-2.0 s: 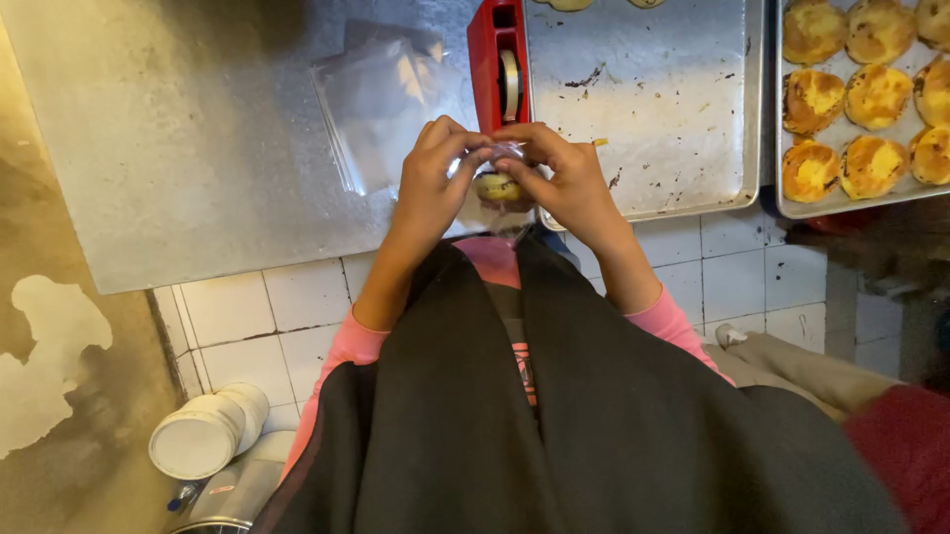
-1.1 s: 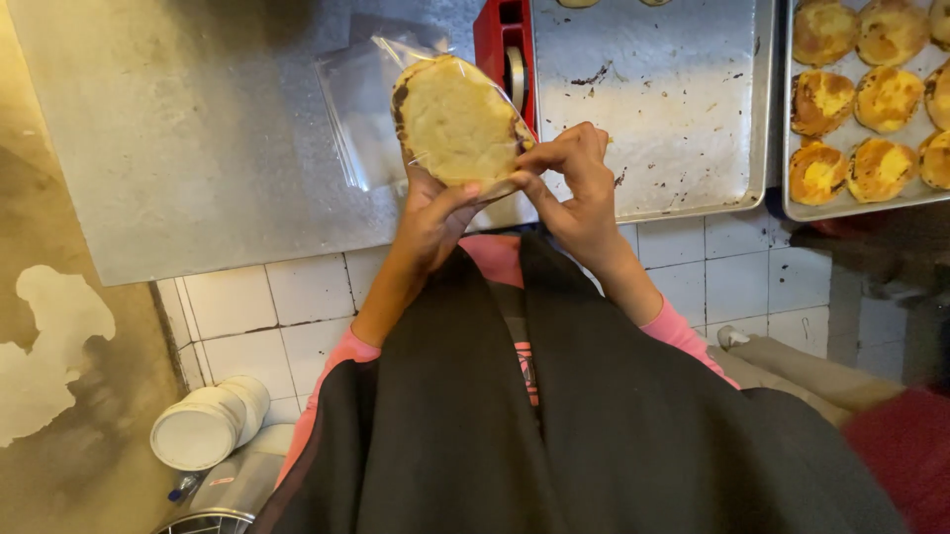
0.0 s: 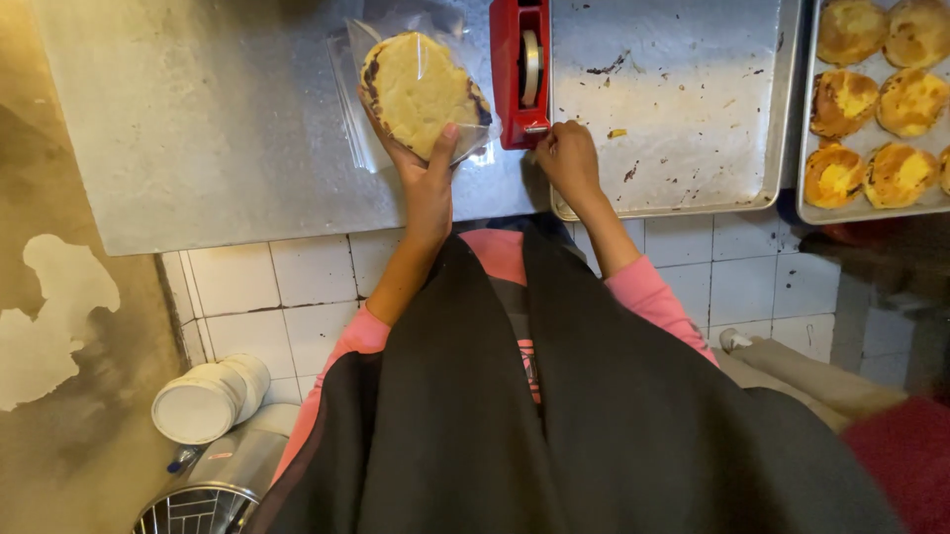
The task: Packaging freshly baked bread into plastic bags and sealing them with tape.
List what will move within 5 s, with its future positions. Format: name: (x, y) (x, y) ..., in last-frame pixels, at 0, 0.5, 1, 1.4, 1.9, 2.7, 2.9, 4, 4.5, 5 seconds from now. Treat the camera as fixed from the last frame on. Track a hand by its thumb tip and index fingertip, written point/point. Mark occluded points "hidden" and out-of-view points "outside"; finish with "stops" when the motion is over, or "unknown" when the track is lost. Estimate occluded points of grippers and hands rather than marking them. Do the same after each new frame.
bread bun in clear plastic bag: (422, 96) (471, 100) (469, 103) (482, 147) (478, 226) (485, 224) (483, 222) hidden hidden hidden
left hand: (451, 130)/(371, 94) (488, 142)/(400, 88) (468, 149)/(423, 92) (420, 119)/(442, 80) (452, 180)/(470, 153) (477, 199)/(495, 157) (486, 205)/(496, 159) (407, 156)/(398, 117) (410, 170)/(404, 127) (385, 138)/(369, 130)
right hand: (545, 142)/(552, 145) (494, 145)/(501, 145) (483, 186)/(478, 128) (503, 218)/(495, 158) (523, 105)/(519, 116) (488, 196)/(490, 210) (489, 196)/(511, 203) unknown

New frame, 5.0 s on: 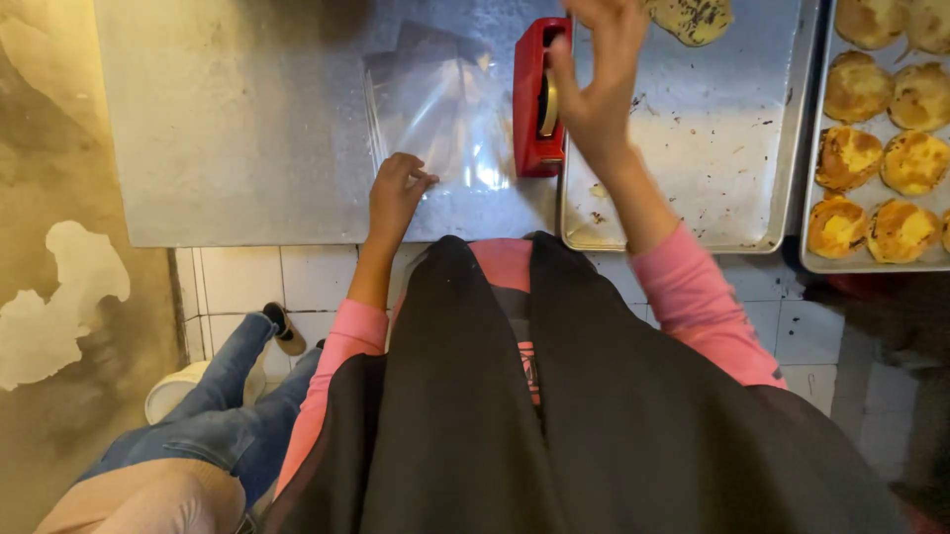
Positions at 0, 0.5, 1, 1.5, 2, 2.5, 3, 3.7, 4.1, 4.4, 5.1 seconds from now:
bread bun with chocolate sprinkles: (692, 16) (692, 16) (692, 16) (692, 16) (692, 16) (692, 16) (692, 16) outside outside (670, 112) (537, 165)
clear plastic bag: (426, 119) (429, 141) (436, 111) (482, 114) (601, 188) (577, 203) (526, 151) (491, 146) (504, 125) (502, 141) (518, 171)
left hand: (432, 179)/(419, 170) (436, 180)/(427, 180) (471, 198)/(474, 186) (533, 229)/(541, 222) (580, 242)/(529, 139) (565, 170)/(558, 132) (473, 112)/(465, 86) (432, 128)/(436, 111) (440, 124)/(444, 110) (451, 130)/(454, 112) (457, 176)/(475, 145)

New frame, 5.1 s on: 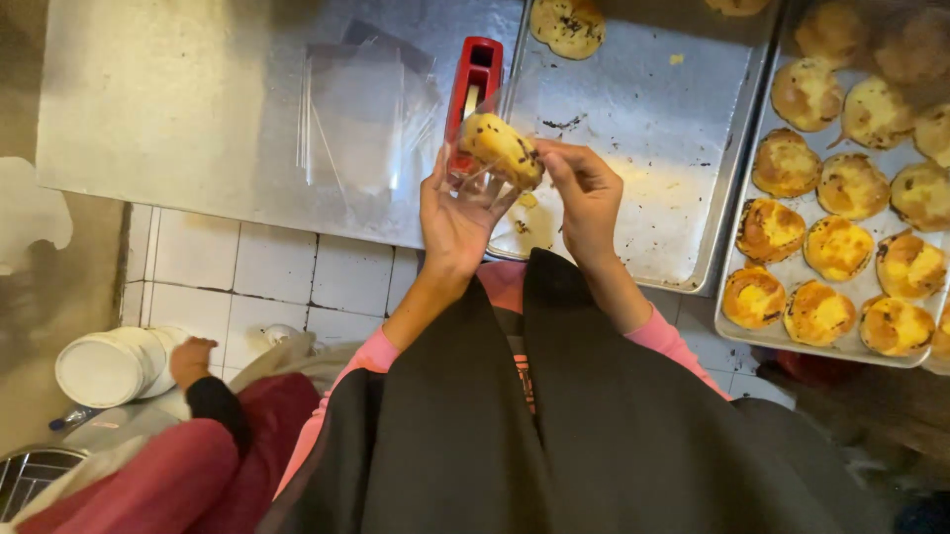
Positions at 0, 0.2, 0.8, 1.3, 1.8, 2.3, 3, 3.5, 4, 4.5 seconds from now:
bread bun with chocolate sprinkles: (500, 150) (519, 153) (563, 209) (554, 180) (539, 191) (530, 221) (539, 154) (438, 135) (325, 139) (352, 135)
clear plastic bag: (493, 175) (513, 163) (560, 229) (547, 193) (529, 211) (524, 237) (531, 168) (449, 155) (352, 160) (377, 157)
left hand: (431, 167)/(456, 143) (418, 177)/(438, 141) (498, 190)/(549, 171) (502, 173)/(523, 153) (526, 193)/(517, 157) (527, 208)/(514, 188) (481, 188)/(502, 173) (463, 191)/(405, 148) (365, 177)/(314, 169) (388, 176)/(338, 163)
right hand: (550, 166)/(550, 145) (560, 137)/(552, 131) (612, 128)/(616, 126) (556, 185)/(585, 127) (542, 202)/(546, 188) (533, 215)/(548, 196) (528, 188)/(527, 174) (481, 197)/(494, 170) (465, 135)/(463, 145) (472, 185)/(484, 189)

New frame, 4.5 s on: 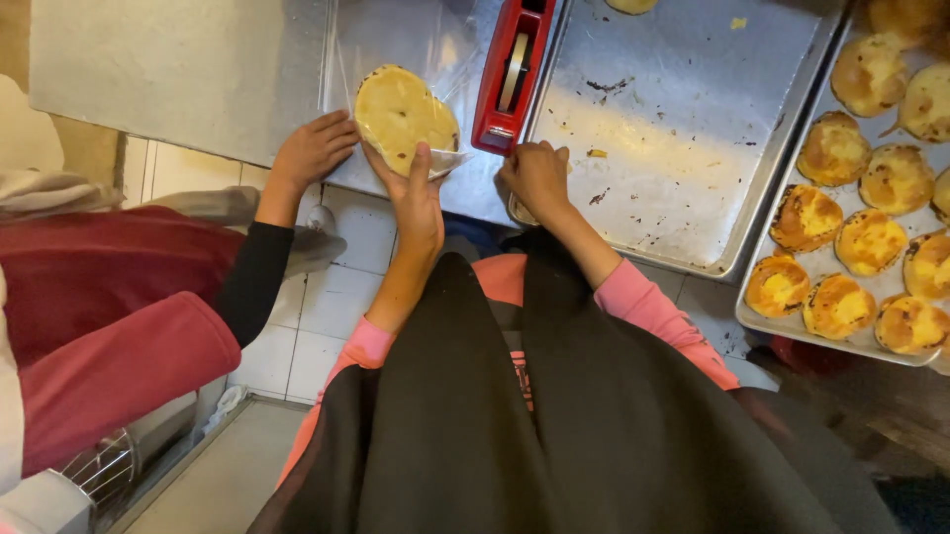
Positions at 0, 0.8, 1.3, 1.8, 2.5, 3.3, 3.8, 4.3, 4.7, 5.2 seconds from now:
bread bun with chocolate sprinkles: (405, 122) (488, 136) (475, 208) (480, 249) (494, 247) (609, 183) (542, 104) (441, 14) outside outside
clear plastic bag: (408, 125) (488, 139) (478, 213) (483, 251) (495, 250) (600, 189) (543, 107) (442, 17) outside outside
red tape dispenser: (514, 71) (514, 71) (514, 71) (514, 71) (514, 71) (476, 61) (440, 43) outside outside outside
left hand: (421, 149)/(363, 125) (469, 164)/(459, 129) (436, 168)/(458, 156) (449, 212)/(457, 181) (477, 221)/(479, 167) (473, 110)/(438, 94) (428, 44)/(402, 39) outside outside outside
right hand: (502, 161)/(515, 166) (503, 190)/(499, 154) (493, 238)/(482, 183) (483, 126)/(486, 134) (487, 209)/(512, 202) (636, 162)/(604, 155) (535, 104)/(515, 99) (415, 13)/(384, 6) outside outside

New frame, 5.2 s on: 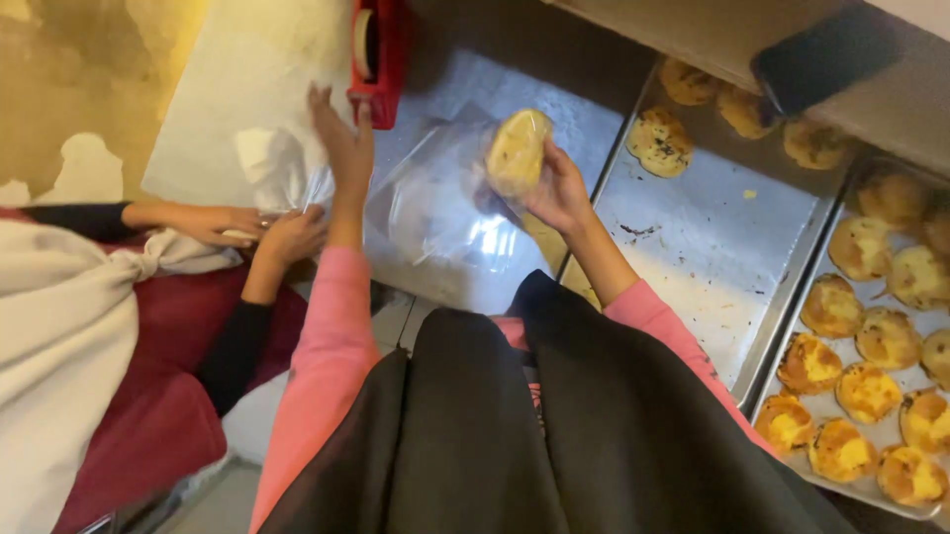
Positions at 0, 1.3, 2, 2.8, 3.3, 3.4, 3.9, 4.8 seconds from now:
bread bun with chocolate sprinkles: (517, 151) hidden (577, 217) hidden hidden hidden hidden hidden
clear plastic bag: (514, 154) hidden (574, 218) hidden hidden hidden hidden hidden
clear plastic bag: hidden hidden (438, 179) (438, 179) (417, 180) (426, 192) (538, 297) (543, 292)
stack of clear plastic bags: (438, 193) (396, 202) (406, 188) (433, 201) stops
left hand: (367, 108)/(322, 84) (364, 199)/(330, 162) (400, 203)/(366, 172) (410, 282)/(425, 255) (396, 248)/(389, 225) (431, 244)/(418, 221) (512, 298)/(526, 284) (546, 332)/(575, 309)
right hand: (547, 142)/(510, 132) (463, 203)/(481, 188) (526, 212)/(556, 198) unknown

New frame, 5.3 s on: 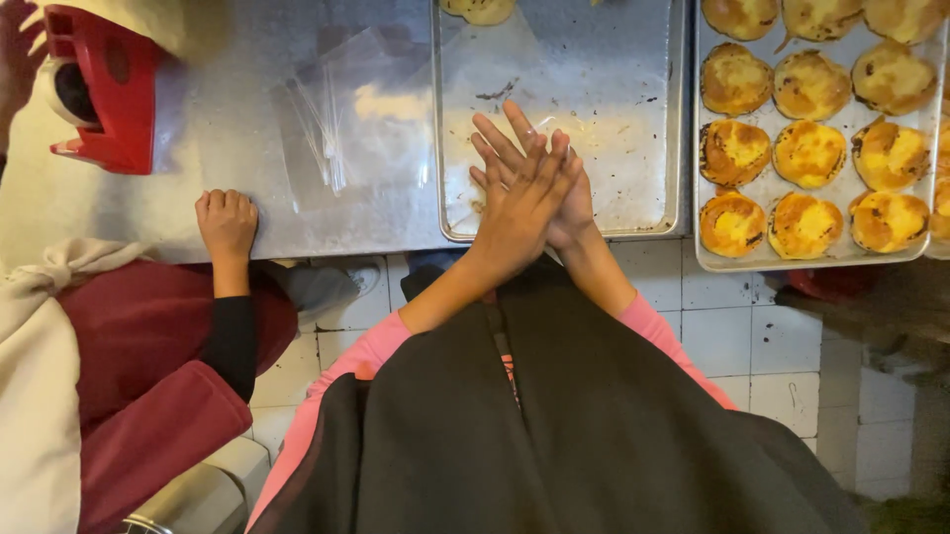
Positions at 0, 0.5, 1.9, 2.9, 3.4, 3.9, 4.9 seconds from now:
golden bread bun with dark filling: hidden hidden hidden (447, 3) (425, 42) (416, 48) (449, 98)
clear plastic bag: (512, 141) (492, 129) (410, 126) (395, 118) (404, 119) (424, 121) (462, 142)
left hand: (547, 198)/(575, 156) (534, 125)/(475, 25) (363, 79)/(366, 67) (348, 100)/(357, 93) (353, 104)/(369, 92) (362, 114)/(381, 96) (403, 95)/(418, 75)
right hand: (562, 134)/(506, 105) (496, 159)/(527, 69) outside (464, 20)/outside (435, 47)/outside (402, 52)/(401, 2) (438, 76)/(421, 44)

